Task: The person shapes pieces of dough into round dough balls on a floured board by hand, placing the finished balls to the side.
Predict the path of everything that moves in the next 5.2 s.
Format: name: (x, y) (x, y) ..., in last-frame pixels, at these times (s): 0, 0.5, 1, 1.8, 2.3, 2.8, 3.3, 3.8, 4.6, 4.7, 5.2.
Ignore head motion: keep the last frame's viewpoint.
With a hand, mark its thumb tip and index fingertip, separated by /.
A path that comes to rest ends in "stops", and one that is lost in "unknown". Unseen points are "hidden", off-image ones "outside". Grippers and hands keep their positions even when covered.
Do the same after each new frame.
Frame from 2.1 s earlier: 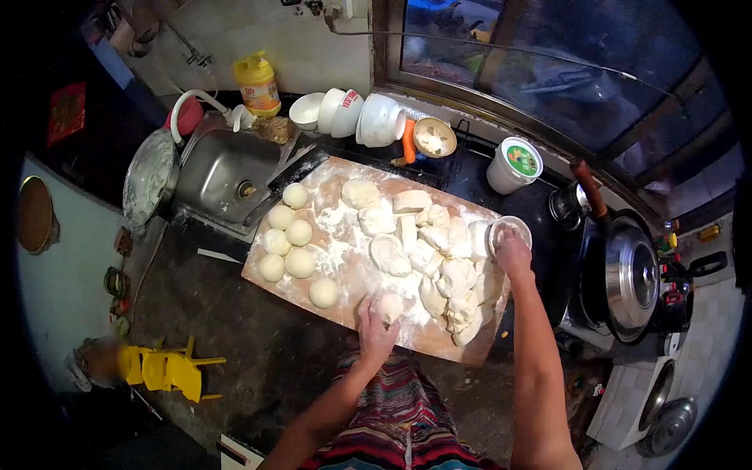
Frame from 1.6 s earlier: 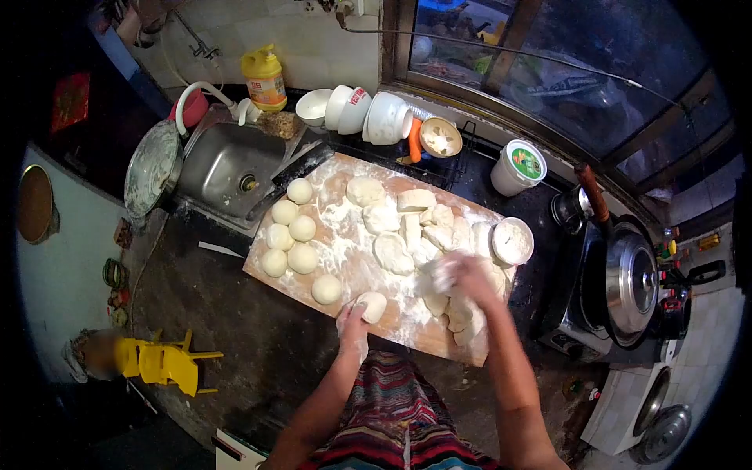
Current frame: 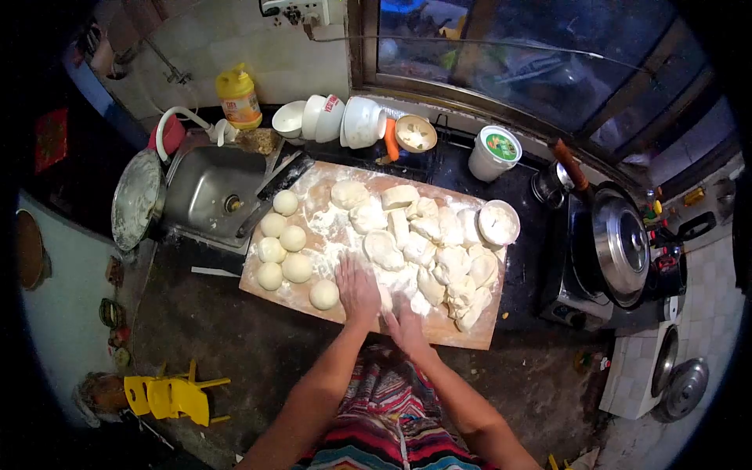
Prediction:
round dough ball: (383, 298) (384, 303) (382, 301) hidden hidden (380, 299) (355, 270) (313, 174) (303, 183) stops
piece of dough: (349, 194) (349, 194) (349, 194) (349, 194) (349, 194) (349, 194) (349, 194) (349, 194) (292, 198) (288, 210) (378, 296)
left hand: (371, 271)/(359, 258) (373, 279)/(362, 267) (370, 275)/(362, 264) (381, 310)/(374, 294) (379, 305)/(377, 295) (373, 284)/(364, 272) (362, 274)/(352, 254) (326, 184)/(322, 170) (276, 197)/(291, 189) (276, 208)/(296, 200) (375, 307)/(369, 294)
right hand: (387, 314)/(397, 294) (387, 318)/(394, 297) (384, 321)/(397, 299) (380, 342)/(382, 324) (387, 337)/(387, 317) (388, 306)/(383, 285) (387, 298)/(386, 286) (389, 309)/(385, 308) (340, 279)/(328, 258) (335, 269)/(325, 245) (394, 287)/(391, 274)

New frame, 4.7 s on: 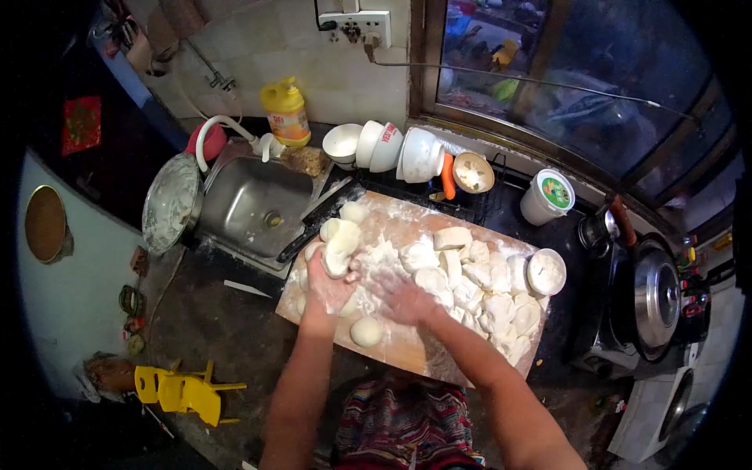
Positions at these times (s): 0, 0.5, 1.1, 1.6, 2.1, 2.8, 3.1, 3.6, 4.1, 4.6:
piece of dough: (341, 248) (422, 340) (424, 344) (426, 344) (432, 327) (423, 348) stops
left hand: (327, 244)/(350, 238) (417, 350)/(413, 336) (428, 307)/(423, 314) (431, 310)/(428, 310) (428, 300)/(423, 303) (424, 324)/(420, 323) (428, 330)/(429, 331) (428, 311)/(418, 323) (413, 309)/(415, 318) (424, 320)/(418, 324)
right hand: (380, 307)/(373, 282) (440, 333)/(437, 318) (458, 349)/(452, 338) (492, 330)/(498, 323) (437, 346)/(444, 335) (432, 342)/(439, 329) (433, 338)/(435, 335) (507, 333)/(515, 319) (436, 344)/(440, 332) (499, 322)/(506, 320)

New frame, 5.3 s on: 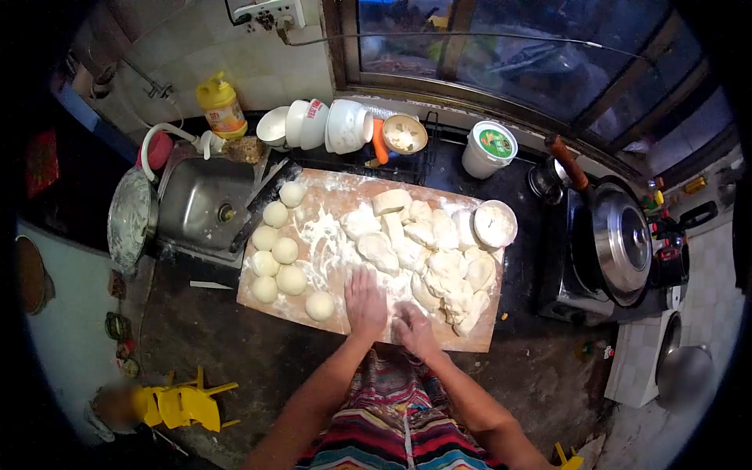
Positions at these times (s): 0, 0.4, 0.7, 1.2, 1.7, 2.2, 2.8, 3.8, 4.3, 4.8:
left hand: (382, 290)/(370, 272) (375, 309)/(373, 297) (371, 274)/(359, 259) (366, 277)/(355, 263) (365, 278)/(358, 265) (364, 275)/(354, 263) (378, 294)/(370, 285) (373, 286)/(365, 273) (377, 296)/(373, 284) (378, 299)/(374, 286)
right hand: (397, 319)/(399, 305) (391, 327)/(393, 311) (393, 313)/(399, 299) (387, 320)/(394, 303) (381, 318)/(391, 304) (383, 317)/(394, 298) (385, 319)/(392, 299) (383, 317)/(393, 294) (385, 321)/(394, 298) (383, 325)/(389, 302)

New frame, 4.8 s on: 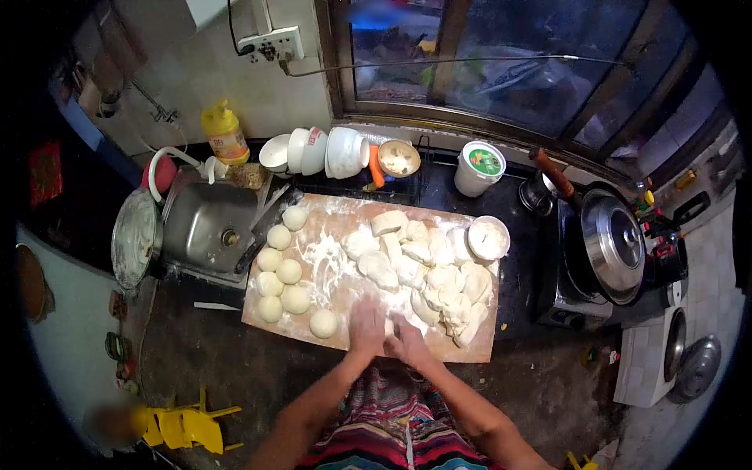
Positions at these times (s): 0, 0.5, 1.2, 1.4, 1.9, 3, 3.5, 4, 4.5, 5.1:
piece of dough: (389, 327) (385, 319) (382, 314) (381, 313) (380, 318) hidden hidden (318, 230) stops
piece of dough: (361, 243) (361, 243) (361, 243) (361, 243) (361, 243) (361, 243) (361, 243) (361, 243) (352, 250) (351, 278)
left hand: (379, 314)/(376, 303) (373, 307)/(370, 297) (376, 330)/(369, 319) (369, 294)/(359, 278) (368, 293)/(361, 280) (395, 336)/(385, 322) (388, 327)/(384, 307) (325, 237)/(313, 227) (352, 258)/(345, 245) (362, 284)/(357, 268)
right hand: (386, 339)/(390, 317) (383, 331)/(391, 314) (384, 347)/(382, 329) (380, 323)/(388, 309) (381, 333)/(391, 311) (405, 354)/(400, 329) (400, 341)/(397, 331) (402, 315)/(398, 307) (382, 289)/(381, 273) (398, 288)/(398, 269)

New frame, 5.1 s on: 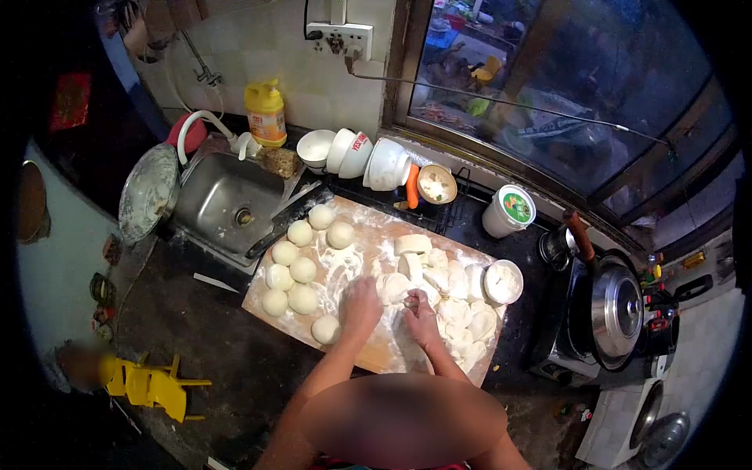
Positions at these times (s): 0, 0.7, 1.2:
piece of dough: (364, 291) (364, 283) (394, 306)
flat oval piece of dough: (394, 288) (433, 296) (428, 300)
left hand: (375, 300)/(373, 283) (380, 282)/(375, 261) (396, 310)/(396, 296)
right hand: (408, 312)/(412, 293) (446, 302)/(451, 307) (445, 301)/(451, 305)

